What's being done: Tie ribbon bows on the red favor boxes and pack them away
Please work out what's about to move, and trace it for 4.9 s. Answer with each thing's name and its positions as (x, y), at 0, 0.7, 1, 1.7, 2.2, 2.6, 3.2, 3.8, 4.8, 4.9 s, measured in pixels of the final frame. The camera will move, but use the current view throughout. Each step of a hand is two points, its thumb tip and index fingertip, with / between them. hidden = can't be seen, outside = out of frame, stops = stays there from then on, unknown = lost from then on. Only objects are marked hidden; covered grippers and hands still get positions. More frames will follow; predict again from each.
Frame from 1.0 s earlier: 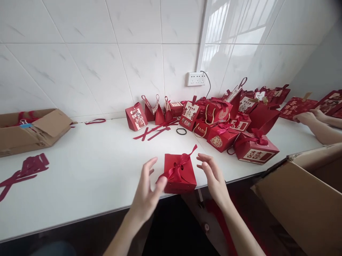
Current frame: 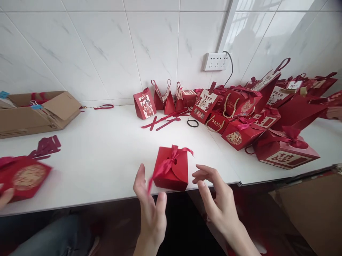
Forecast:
square red favor box with ribbon bow: (172, 168) (170, 170) (170, 171) (166, 178) (169, 174) (171, 175) (171, 180) (173, 183) (172, 177) (174, 177)
left hand: (161, 188)/(142, 168) (164, 163)/(164, 155) (162, 162)/(165, 157) (161, 180)/(153, 163) (164, 174)/(166, 161) (164, 172)/(164, 162) (159, 169)/(159, 169) (154, 177)/(162, 177) (163, 161)/(163, 155) (164, 159)/(165, 153)
right hand: (199, 177)/(196, 166) (189, 176)/(187, 164) (189, 173)/(187, 163) (192, 173)/(186, 163) (182, 173)/(177, 166) (186, 163)/(179, 153) (188, 187)/(185, 190) (188, 150)/(179, 157) (194, 193)/(186, 188) (195, 198)/(187, 189)

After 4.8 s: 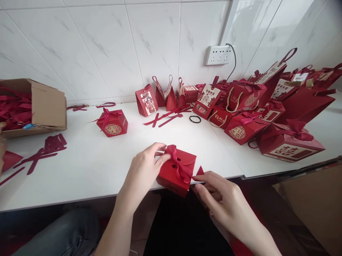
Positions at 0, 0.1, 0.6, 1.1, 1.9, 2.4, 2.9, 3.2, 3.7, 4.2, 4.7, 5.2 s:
square red favor box with ribbon bow: (177, 171) (179, 171) (186, 172) (187, 170) (189, 173) (189, 170) (190, 168) (191, 167) (191, 167) (193, 169) (195, 172) (194, 172)
left hand: (168, 155)/(167, 150) (168, 153)/(169, 148) (182, 158)/(183, 147) (181, 158)/(184, 151) (191, 163)/(190, 151) (194, 160)/(192, 148) (175, 178)/(180, 169) (178, 165)/(179, 167) (185, 158)/(180, 140) (192, 163)/(187, 152) (197, 165)/(187, 155) (198, 164)/(187, 155)
right hand: (199, 185)/(191, 181) (200, 190)/(192, 181) (191, 150)/(186, 140) (213, 174)/(203, 170) (199, 201)/(189, 202) (225, 175)/(217, 173) (182, 192)/(176, 181) (193, 194)/(183, 187) (190, 197)/(181, 191) (190, 199)/(180, 192) (187, 219)/(178, 213) (214, 193)/(219, 213)

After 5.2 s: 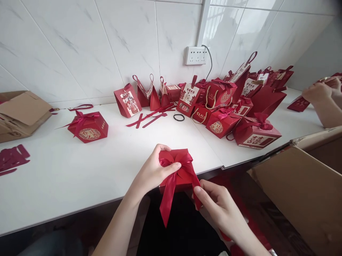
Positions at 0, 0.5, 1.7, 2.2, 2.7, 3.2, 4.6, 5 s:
square red favor box with ribbon bow: (177, 170) (187, 166) (197, 153) (202, 150) (200, 149) (198, 148) stops
left hand: (181, 162)/(171, 154) (188, 156)/(178, 148) (203, 143)/(190, 136) (207, 145)/(193, 137) (187, 139)/(184, 144) (185, 139)/(183, 147) (192, 131)/(188, 131) (200, 141)/(191, 132)
right hand: (196, 187)/(202, 206) (202, 191)/(208, 209) (201, 174)/(208, 182) (206, 135)/(219, 148) (210, 134)/(220, 149) (211, 135)/(218, 151) (195, 156)/(189, 156) (219, 139)/(218, 141)

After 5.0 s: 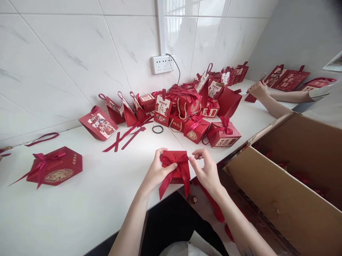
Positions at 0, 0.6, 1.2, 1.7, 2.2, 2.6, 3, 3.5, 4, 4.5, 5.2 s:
square red favor box with ribbon bow: (175, 167) (175, 168) (178, 168) (259, 158) outside outside outside outside outside outside outside
left hand: (176, 162)/(168, 151) (176, 162)/(168, 151) (161, 152)/(166, 150) (177, 167)/(178, 163) (212, 163)/(217, 158) (261, 159)/(271, 154) (261, 159)/(269, 155) (259, 160)/(262, 157) (258, 159)/(262, 157) (259, 160)/(262, 158) (260, 159)/(267, 158)
right hand: (191, 159)/(191, 159) (191, 160)/(188, 156) (186, 183)/(189, 146) (263, 185)/(335, 151) outside outside outside outside outside outside outside

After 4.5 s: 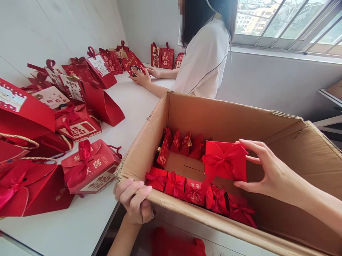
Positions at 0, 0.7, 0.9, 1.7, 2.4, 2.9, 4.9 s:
square red favor box with ribbon bow: (225, 161) (218, 156) (217, 155) (224, 147) (174, 159) (172, 142) hidden
left hand: (144, 201)/(148, 190) (144, 198)/(152, 187) (145, 197)/(153, 187) (140, 202)/(149, 191) (141, 203)/(151, 186) (157, 204)/(152, 190) unknown
right hand: (235, 179)/(238, 141) (225, 167)/(228, 137) (225, 168)/(228, 139) (229, 155)/(236, 133) (185, 168)/(181, 139) (176, 151)/(179, 126) (142, 139)/(142, 138)

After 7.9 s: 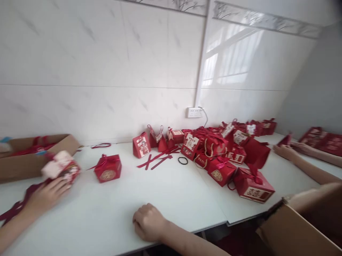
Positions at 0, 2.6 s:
red and white favor box with cartoon couple: (62, 168) (124, 197)
left hand: (127, 220)/(104, 235) (114, 203)/(113, 198)
right hand: (136, 227)/(134, 224) (189, 200)/(187, 195)

